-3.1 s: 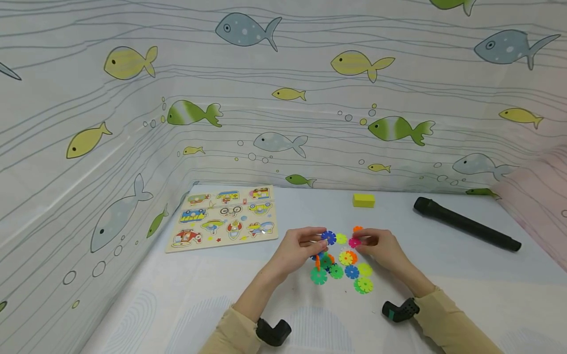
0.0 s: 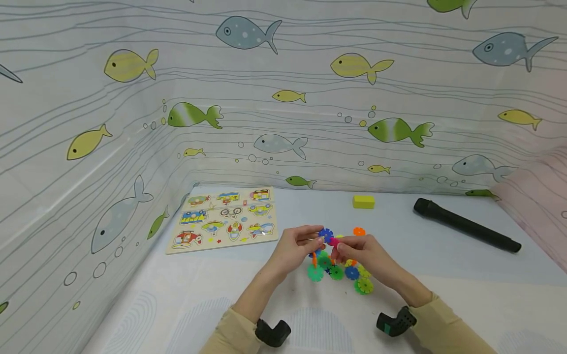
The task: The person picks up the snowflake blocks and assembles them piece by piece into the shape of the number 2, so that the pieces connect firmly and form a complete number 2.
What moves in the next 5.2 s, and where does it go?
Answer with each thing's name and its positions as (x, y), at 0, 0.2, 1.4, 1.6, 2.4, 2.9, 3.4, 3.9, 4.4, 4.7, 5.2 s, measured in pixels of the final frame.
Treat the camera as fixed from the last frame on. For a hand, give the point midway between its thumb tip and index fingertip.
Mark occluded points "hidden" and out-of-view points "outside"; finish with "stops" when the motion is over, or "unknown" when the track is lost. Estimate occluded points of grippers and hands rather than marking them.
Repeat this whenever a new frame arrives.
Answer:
orange snowflake block: (360, 232) (360, 232) (360, 232) (360, 232) (360, 232) (360, 231) (366, 237) (342, 246) (335, 254) stops
right hand: (330, 252) (330, 251) (325, 251) (324, 253) (356, 232) (354, 234) (358, 239) (336, 249) (327, 259) stops

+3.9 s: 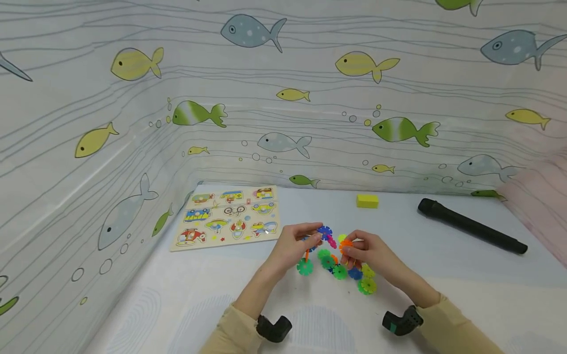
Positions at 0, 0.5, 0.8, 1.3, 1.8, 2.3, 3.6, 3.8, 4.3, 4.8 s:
multicolored snowflake block assembly: (325, 233) (323, 232) (323, 232) (323, 231) (324, 233) (324, 233) (319, 228) (320, 229) (314, 239) (312, 245)
orange snowflake block: (346, 246) (338, 254) (339, 252) (338, 252) (338, 252) (338, 251) (337, 242) (337, 242) (337, 247) (335, 248)
left hand: (317, 232) (315, 230) (314, 230) (314, 230) (316, 231) (315, 231) (314, 230) (313, 231) (321, 238) (326, 244)
right hand: (339, 249) (331, 259) (331, 258) (331, 257) (331, 259) (330, 253) (332, 243) stops

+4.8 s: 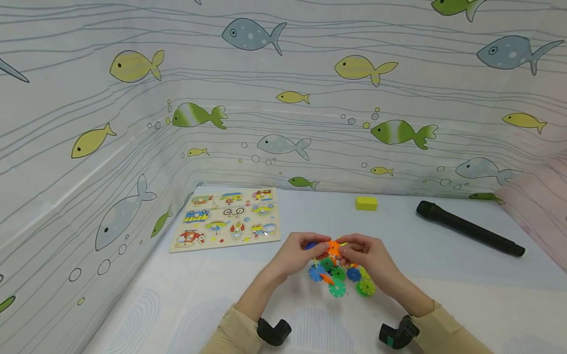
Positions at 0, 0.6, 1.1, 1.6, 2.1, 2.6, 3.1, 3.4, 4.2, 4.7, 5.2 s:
yellow snowflake block: hidden (347, 261) (346, 260) (347, 260) (349, 256) (342, 249) (341, 243) stops
right hand: (334, 246) (345, 244) (342, 259) (341, 261) (344, 257) (337, 255) (337, 251) (338, 248) (337, 249) (337, 250) (340, 242)

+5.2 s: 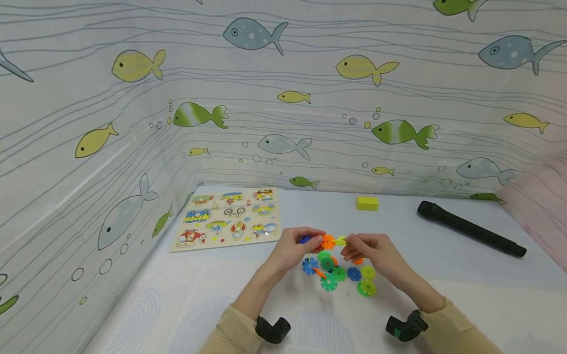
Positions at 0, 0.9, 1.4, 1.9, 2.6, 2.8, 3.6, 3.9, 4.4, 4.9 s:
yellow snowflake block: (368, 288) (367, 288) (367, 281) (368, 266) (355, 239) (352, 239) (348, 244) stops
blue snowflake block: (353, 273) (353, 273) (353, 272) (354, 259) stops
green snowflake block: (361, 289) (361, 289) (361, 287) (360, 272) stops
right hand: (341, 242) (357, 282) (355, 284) (357, 269) (350, 238) (346, 239) (342, 239) (342, 240) stops

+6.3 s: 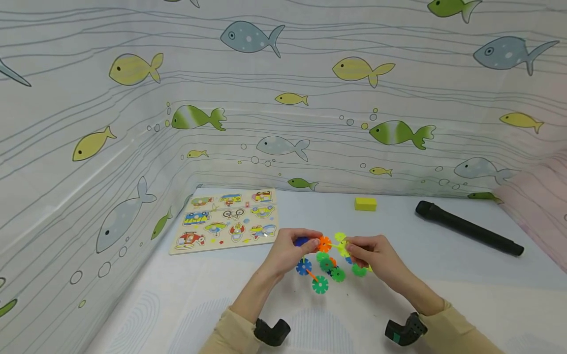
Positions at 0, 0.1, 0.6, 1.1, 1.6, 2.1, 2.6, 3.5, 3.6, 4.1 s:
yellow snowflake block: (344, 249) (343, 249) (343, 245) (343, 244) (343, 245) (343, 244) (344, 244) (340, 239) stops
orange snowflake block: hidden hidden hidden (357, 250) (357, 249) (358, 252) (360, 253) (354, 238) stops
left hand: (316, 241) (316, 241) (314, 238) (311, 236) (312, 236) (312, 236) (312, 235) stops
right hand: (340, 247) (340, 246) (341, 242) (352, 233) (353, 249) (351, 254) (351, 257) (345, 246) stops

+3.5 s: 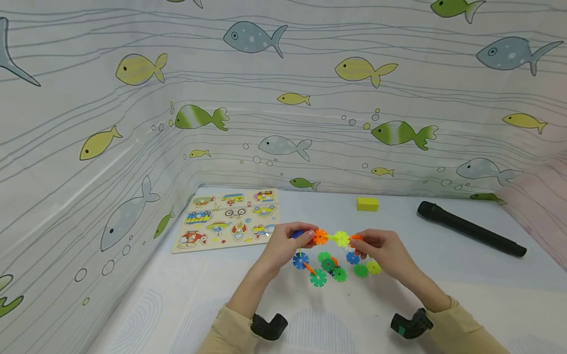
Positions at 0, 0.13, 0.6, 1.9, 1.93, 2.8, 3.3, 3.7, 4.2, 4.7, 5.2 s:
yellow snowflake block: (331, 237) (330, 236) (331, 237) (332, 238) (331, 238) (330, 239) (329, 239) (329, 240) (327, 239) (330, 247) (332, 256)
yellow snowflake block: (342, 239) (341, 238) (342, 239) (343, 240) (342, 240) (339, 242) (339, 242) (339, 243) (337, 242) (339, 251) (339, 263)
orange snowflake block: (356, 238) (355, 238) (355, 240) (354, 242) (353, 242) (350, 245) (350, 245) (350, 244) (348, 243) (350, 254) (351, 270)
right hand: (347, 246) (347, 246) (346, 248) (349, 249) (349, 250) (345, 251) (344, 252) (343, 251) (341, 252) (338, 248) (336, 261)

